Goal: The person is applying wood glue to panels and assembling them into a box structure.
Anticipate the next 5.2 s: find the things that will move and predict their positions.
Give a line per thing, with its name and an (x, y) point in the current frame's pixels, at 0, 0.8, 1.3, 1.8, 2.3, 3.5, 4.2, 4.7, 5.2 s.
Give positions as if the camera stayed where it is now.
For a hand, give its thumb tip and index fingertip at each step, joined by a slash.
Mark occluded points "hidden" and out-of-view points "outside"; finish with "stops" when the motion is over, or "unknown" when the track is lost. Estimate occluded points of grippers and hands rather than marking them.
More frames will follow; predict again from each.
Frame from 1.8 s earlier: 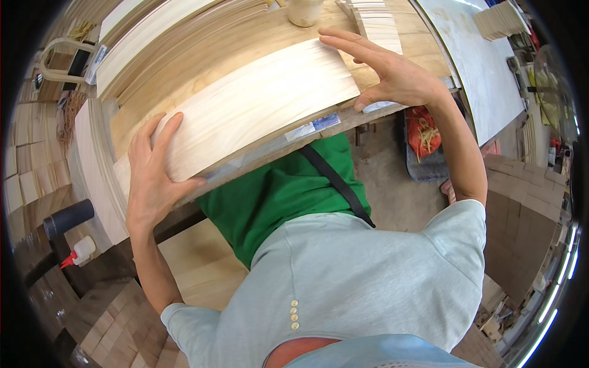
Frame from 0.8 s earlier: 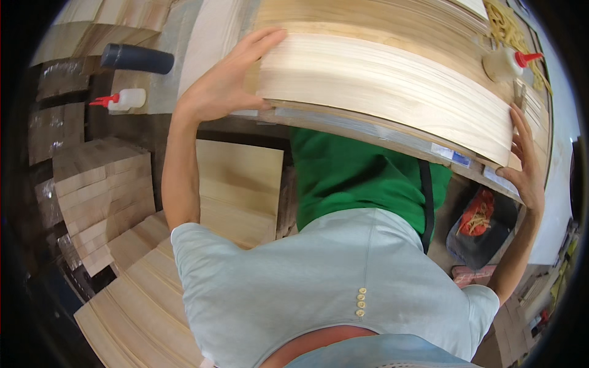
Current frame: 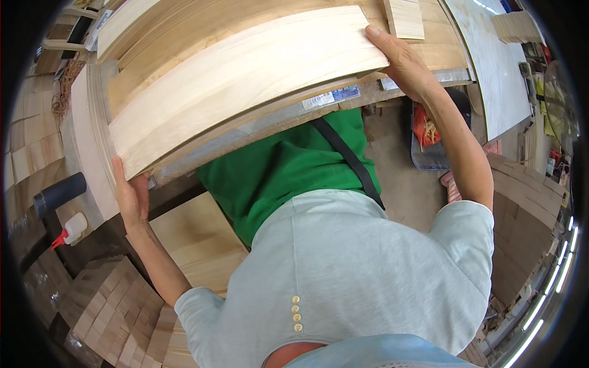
long wooden box: (244, 83) (245, 77) (245, 72) (247, 72) (241, 67) stops
yellow rubber band: hidden hidden hidden hidden outside (268, 114) (229, 81) (221, 59) (244, 90)
left hand: (111, 158)/(128, 142) (119, 166)/(118, 134) (139, 163)/(115, 117) (126, 164)/(113, 124) (125, 204)/(115, 178) (219, 116)/(210, 98) (120, 160)/(106, 134) (121, 132)/(118, 107) (113, 108)/(119, 105)
right hand: (369, 26)/(354, 37) (387, 35)/(367, 9) (370, 64)/outside (382, 30)/outside outside (351, 92)/(329, 83) (392, 22)/(380, 2) (373, 7)/outside outside

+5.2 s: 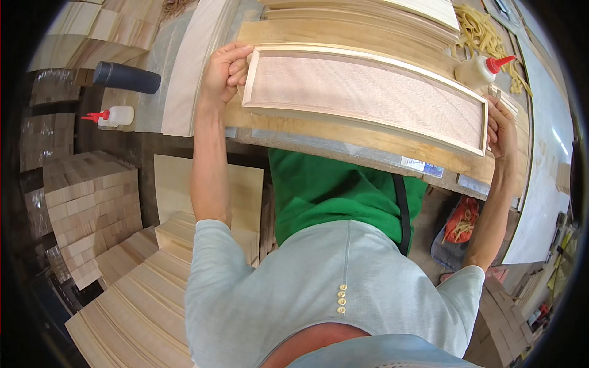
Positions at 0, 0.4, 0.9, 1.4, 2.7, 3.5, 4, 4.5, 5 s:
long wooden box: (370, 92) (370, 97) (379, 101) (371, 98) (381, 109) (378, 102) stops
yellow rubber band: hidden hidden hidden hidden hidden hidden (484, 22) (510, 25) (462, 161)
left hand: (248, 45)/(255, 47) (237, 54)/(243, 50) (262, 121)/(257, 41) (226, 84)/(236, 74) (260, 100)/(247, 50) (198, 104)/(200, 82) (195, 139)/(194, 123) (269, 97)/(273, 65) (449, 154)/(448, 147)
right hand: (489, 102)/(480, 96) (485, 112)/(477, 102) (456, 163)/(477, 91) (484, 130)/(468, 121) (460, 170)/(487, 106) (482, 34)/(481, 28) (488, 24)/(489, 22) (527, 40)/(521, 34) (475, 172)/(476, 161)

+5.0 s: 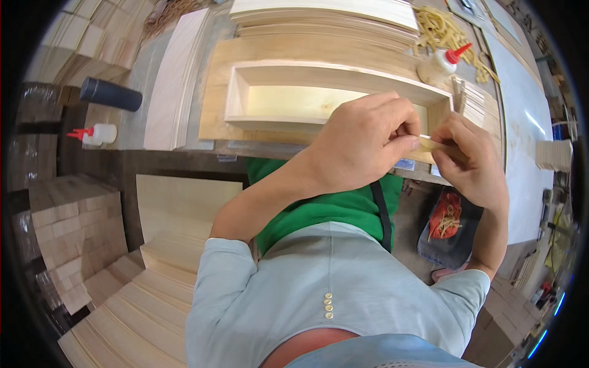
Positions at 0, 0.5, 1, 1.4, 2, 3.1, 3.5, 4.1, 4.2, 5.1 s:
long wooden box: (336, 97) (336, 97) (336, 97) (344, 102) (343, 102) (349, 104) (347, 108) (345, 107) (342, 104) (332, 98)
yellow rubber band: (427, 144) (365, 147) (340, 87) (348, 86) hidden hidden hidden hidden hidden hidden
left hand: (412, 137)/(410, 131) (303, 144)/(305, 103) (229, 88)/(226, 64) (238, 78)/(239, 63) (229, 59)/(240, 63) (245, 128)/(267, 54) (251, 135)/(278, 59) (266, 138)/(277, 57) (266, 138)/(266, 51) (280, 110)/(272, 51)
right hand: (442, 153)/(442, 142) (446, 148)/(443, 146) (465, 119)/(463, 101) (456, 110)/(449, 95) (455, 102)/(446, 97) (433, 140)/(432, 80) (431, 144)/(426, 81) (421, 148)/(425, 80) (423, 145)/(431, 76) (387, 106)/(382, 58)

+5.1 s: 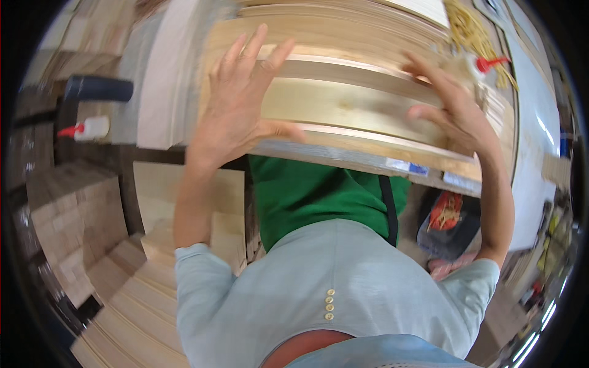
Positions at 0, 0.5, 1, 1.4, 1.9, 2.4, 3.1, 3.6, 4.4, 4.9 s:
long wooden box: (350, 103) (351, 106) (347, 107) (326, 89) (155, 170) (184, 267) (179, 274) (167, 268) hidden hidden
left hand: (288, 112)/(280, 44) (246, 103)/(232, 67) (234, 105)/(215, 81) (278, 176)/(263, 153) (195, 200)/(160, 197) (183, 284)/(172, 289) (187, 268)/(168, 270) (180, 270)/(162, 275) outside outside
right hand: (410, 114)/(408, 57) (416, 88)/(417, 79) (421, 88)/(410, 71) (418, 82)/(407, 62) (208, 142)/(189, 116) (235, 237)/(222, 231) (261, 221)/(248, 216) (265, 226)/(250, 218) (427, 10)/(435, 11) (422, 3)/outside

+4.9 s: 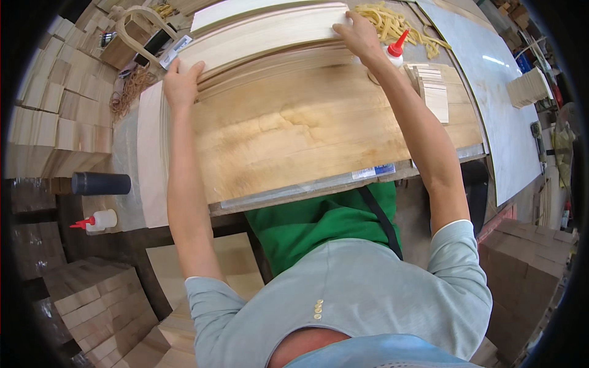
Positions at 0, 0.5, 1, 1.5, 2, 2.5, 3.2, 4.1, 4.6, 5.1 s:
set of thin wooden panels: (265, 39) (298, 128) (304, 143) (301, 140) (305, 136) stops
large glue bottle with red nozzle: (390, 60) (390, 60) (390, 60) (390, 60) (390, 64) (338, 113) (320, 78) (232, 82) (254, 73) (348, 60)
left hand: (201, 65)/(178, 61) (234, 161)/(211, 145) (240, 196)/(217, 154) (247, 194)/(223, 146) (257, 184)/(239, 139) (333, 146)/(313, 106) (281, 187)/(269, 135) (274, 195)/(261, 141) (273, 194)/(261, 141) (266, 194)/(259, 140)
right hand: (334, 28)/(348, 16) (377, 148)/(388, 117) (385, 169)/(389, 130) (384, 166)/(386, 121) (379, 76)/(397, 61) (355, 135)/(351, 88) (346, 75)/(334, 62) (233, 82)/(234, 63) (254, 79)/(256, 57) (354, 66)/(357, 44)

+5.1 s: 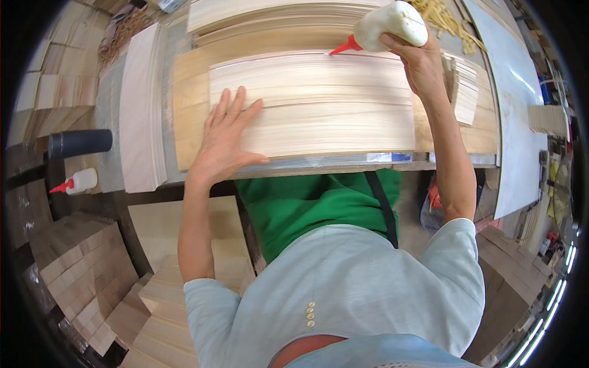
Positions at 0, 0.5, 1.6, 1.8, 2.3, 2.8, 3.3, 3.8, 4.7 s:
large glue bottle with red nozzle: (387, 28) (459, 51) (238, 77) (254, 75) (413, 86) (466, 99) (465, 84) (460, 84) (468, 146)
left hand: (261, 163)/(259, 100) (257, 165)/(255, 99) (235, 143)/(216, 82) (231, 142)/(215, 84) (222, 142)/(216, 83) (220, 144)/(216, 82) unknown
right hand: (387, 36)/(394, 14) (452, 58)/(460, 41) (232, 93)/(239, 51) (250, 90)/(257, 48) (409, 96)/(420, 63) (465, 106)/(469, 88) (465, 81)/(466, 73) (460, 77)/(462, 70) (467, 147)/(474, 135)

